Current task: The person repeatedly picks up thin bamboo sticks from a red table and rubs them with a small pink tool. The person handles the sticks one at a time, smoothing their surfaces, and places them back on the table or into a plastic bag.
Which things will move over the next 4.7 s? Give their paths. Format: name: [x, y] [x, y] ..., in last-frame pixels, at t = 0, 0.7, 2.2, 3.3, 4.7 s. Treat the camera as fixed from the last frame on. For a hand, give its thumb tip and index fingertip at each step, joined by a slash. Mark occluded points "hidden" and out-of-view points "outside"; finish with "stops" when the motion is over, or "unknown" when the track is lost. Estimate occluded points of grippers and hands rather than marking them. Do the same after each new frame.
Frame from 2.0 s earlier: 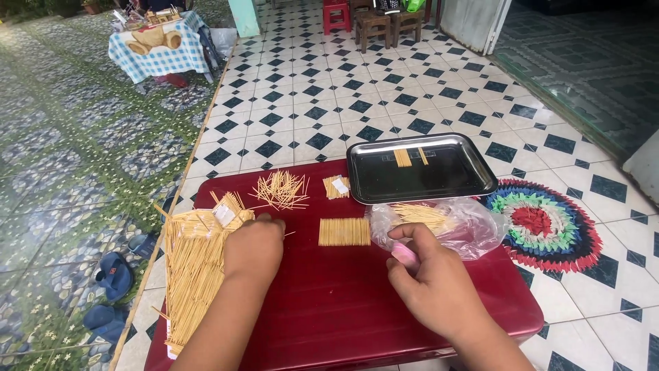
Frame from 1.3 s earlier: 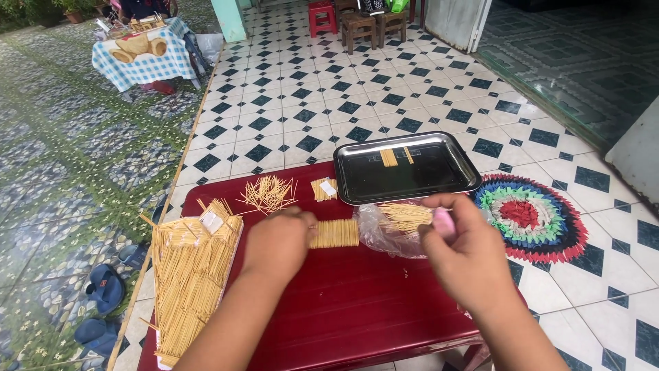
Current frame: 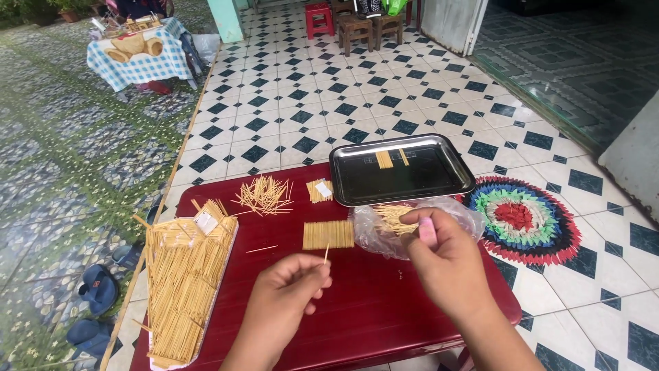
small pink sanding block: [427, 232] [342, 303] [337, 314] [335, 318] [353, 280]
thin bamboo stick: [326, 258] [304, 297] [312, 310] [313, 313] [326, 309]
left hand: [323, 270]/[333, 268] [304, 304]/[312, 301] [314, 312]/[320, 314] [315, 318]/[321, 314] [330, 328]/[327, 322]
right hand: [408, 240]/[401, 228] [308, 337]/[317, 265] [312, 348]/[314, 289] [310, 350]/[315, 290] [346, 293]/[346, 288]

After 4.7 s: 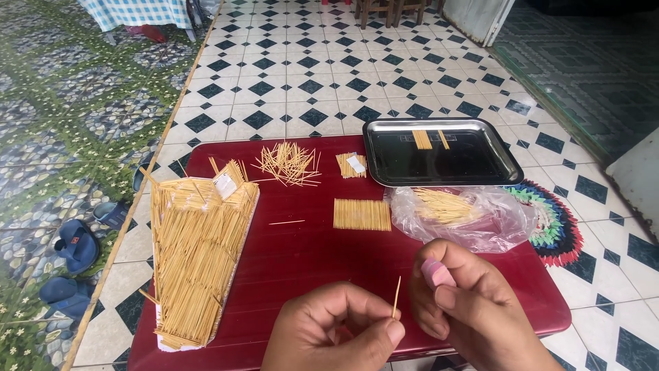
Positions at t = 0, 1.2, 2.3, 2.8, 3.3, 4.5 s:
small pink sanding block: [438, 274] [398, 271] [416, 267] [408, 291] [416, 283] [377, 285]
thin bamboo stick: [395, 304] [371, 292] [367, 294] [357, 285] [374, 298] [370, 293]
left hand: [402, 327]/[397, 320] [374, 309]/[377, 307] [367, 304]/[377, 308] [363, 290]/[367, 291] [369, 307]/[371, 316] [367, 301]/[377, 306]
right hand: [433, 290]/[425, 282] [402, 275]/[403, 282] [411, 256]/[416, 266] [376, 300]/[375, 309] [383, 290]/[385, 300] [382, 295]/[376, 291]

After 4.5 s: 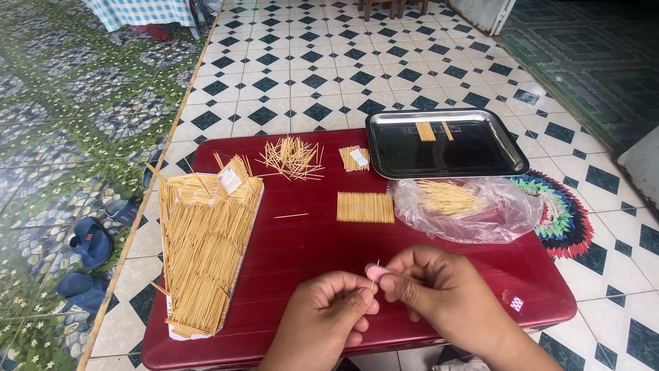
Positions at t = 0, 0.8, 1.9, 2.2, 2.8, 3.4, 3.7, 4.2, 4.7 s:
small pink sanding block: [380, 274] [400, 256] [389, 267] [387, 271] [427, 220] [514, 183] [595, 179] [603, 176] [598, 177]
thin bamboo stick: [373, 282] [374, 283] [370, 281] [373, 284] [333, 224] hidden hidden hidden hidden
left hand: [370, 289]/[380, 295] [372, 298]/[378, 298] [372, 289]/[376, 298] [374, 290]/[379, 299] [322, 242]/[328, 240] [286, 166]/[299, 168] [442, 189]/[445, 191] [440, 212]/[440, 205] [419, 210]/[440, 203]
right hand: [385, 284]/[379, 280] [398, 264]/[395, 262] [392, 275]/[390, 277] [392, 278]/[388, 282] [426, 224]/[435, 235] [513, 183]/[513, 201] [598, 170]/[592, 187] [610, 168]/[598, 178] [602, 167]/[595, 179]

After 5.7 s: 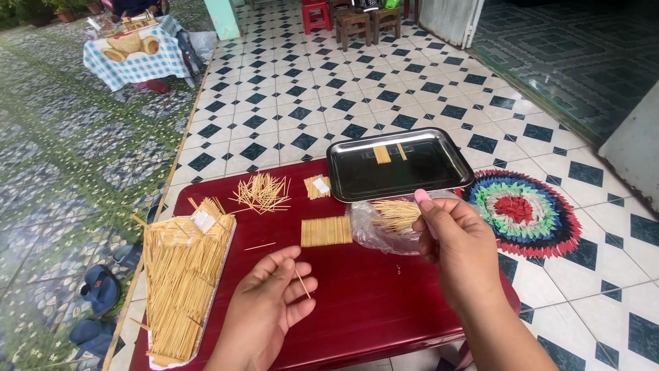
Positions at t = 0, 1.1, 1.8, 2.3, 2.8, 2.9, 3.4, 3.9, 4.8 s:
small pink sanding block: [424, 204] [337, 285] [333, 294] [332, 286] [340, 272] [331, 277] [321, 293] [341, 273] [336, 274]
thin bamboo stick: [301, 280] [310, 283] [317, 289] [315, 292] [315, 290] [312, 291] [320, 289] [320, 296] [319, 295]
left hand: [289, 260]/[300, 248] [309, 293]/[314, 292] [316, 302]/[319, 305] [314, 302]/[318, 306] [313, 300]/[318, 308] [312, 299]/[319, 305] [315, 301]/[321, 313] [316, 305]/[326, 312] [316, 308]/[321, 310]
right hand: [424, 197]/[422, 221] [325, 291]/[320, 291] [325, 299]/[332, 299] [325, 291]/[328, 292] [334, 275]/[337, 280] [332, 282]/[333, 285] [321, 295]/[325, 300] [334, 278]/[337, 282] [336, 277]/[341, 283]

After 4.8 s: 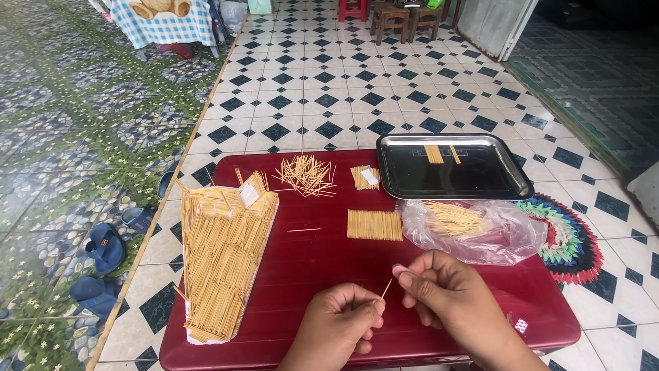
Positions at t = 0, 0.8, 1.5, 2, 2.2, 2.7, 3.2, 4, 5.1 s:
small pink sanding block: [402, 272] [408, 292] [387, 294] [390, 297] [390, 298] [390, 294] [401, 274] [406, 293] [411, 293]
thin bamboo stick: [384, 293] [368, 292] [377, 284] [381, 285] [382, 287] [383, 285] [383, 290] [378, 294] [376, 294]
left hand: [381, 305]/[386, 309] [379, 296]/[380, 303] [385, 299]/[385, 304] [387, 299]/[383, 309] [387, 301]/[380, 313] [385, 304]/[387, 311] [380, 303]/[387, 308] [383, 299]/[385, 301] [377, 294]/[377, 296]
right hand: [402, 276]/[406, 283] [386, 302]/[393, 312] [391, 300]/[377, 300] [388, 300]/[380, 306] [389, 302]/[380, 306] [390, 300]/[379, 304] [402, 276]/[397, 286] [374, 335]/[378, 267] [382, 332]/[382, 265]

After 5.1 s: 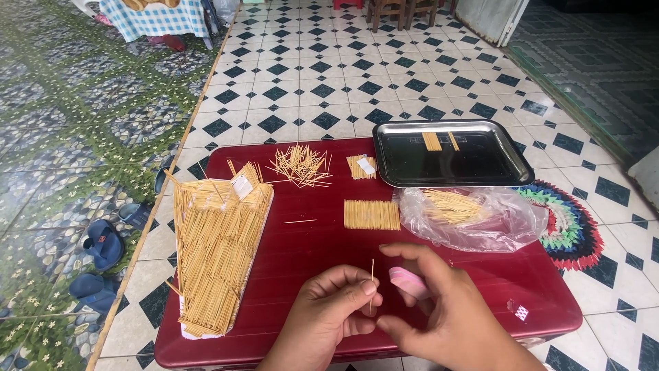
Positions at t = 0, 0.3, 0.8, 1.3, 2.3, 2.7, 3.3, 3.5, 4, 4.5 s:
small pink sanding block: [408, 282] [424, 274] [429, 282] [425, 279] [463, 226] [569, 194] [640, 189] [636, 189] [626, 190] [590, 193]
thin bamboo stick: [372, 284] [381, 298] [397, 306] [394, 310] hidden hidden hidden hidden hidden hidden
left hand: [373, 285]/[373, 286] [385, 298]/[388, 301] [400, 316]/[397, 318] [396, 312]/[400, 315] [314, 198]/[316, 206] [288, 174]/[294, 174] [445, 214]/[453, 215] [438, 217]/[448, 220] [443, 214]/[449, 214] [462, 197]/[462, 201]
right hand: [379, 323]/[378, 255] [398, 287]/[388, 277] [400, 298]/[395, 301] [398, 299]/[392, 297] [447, 232]/[433, 232] [547, 204]/[535, 197] [612, 195]/[604, 186] [607, 196]/[601, 187] [598, 197]/[591, 188] [564, 199]/[559, 194]

